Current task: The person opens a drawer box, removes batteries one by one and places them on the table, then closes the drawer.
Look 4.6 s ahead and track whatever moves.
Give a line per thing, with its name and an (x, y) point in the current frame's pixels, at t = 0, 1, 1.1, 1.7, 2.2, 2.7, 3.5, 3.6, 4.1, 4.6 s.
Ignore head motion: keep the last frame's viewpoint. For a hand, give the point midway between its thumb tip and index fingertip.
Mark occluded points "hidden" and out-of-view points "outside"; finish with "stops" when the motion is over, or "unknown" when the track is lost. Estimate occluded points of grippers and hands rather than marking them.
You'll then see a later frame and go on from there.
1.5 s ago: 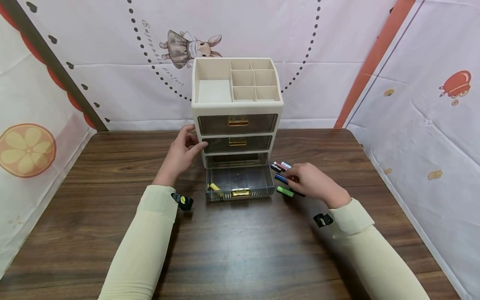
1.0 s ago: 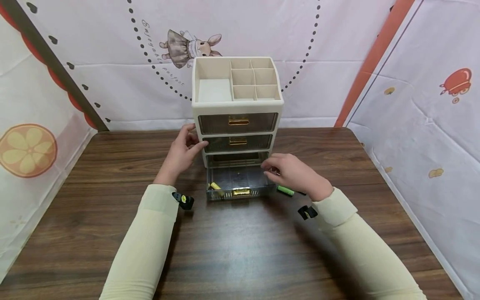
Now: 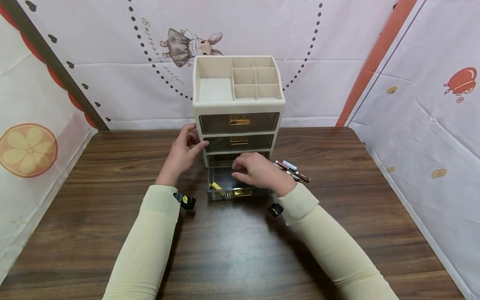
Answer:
yellow battery: (218, 188) (217, 187) (216, 186) (221, 184) (228, 181) (242, 176) (276, 176) (279, 176) (295, 179) (303, 183)
right hand: (230, 174) (216, 186) (215, 188) (221, 183) (230, 180) (239, 178) (272, 178) (275, 179) (290, 181) (299, 184)

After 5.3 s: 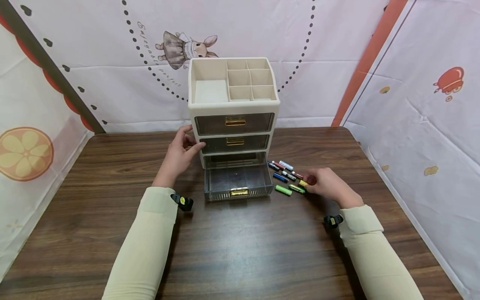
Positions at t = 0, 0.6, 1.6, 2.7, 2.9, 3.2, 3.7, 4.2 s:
clear plastic drawer with gold handle: (238, 181) (238, 181) (238, 181) (238, 181) (238, 181) (237, 182) (237, 173) (235, 164)
right hand: (303, 186) (304, 187) (280, 187) (236, 199) (235, 199) (235, 198) (234, 182) (230, 167)

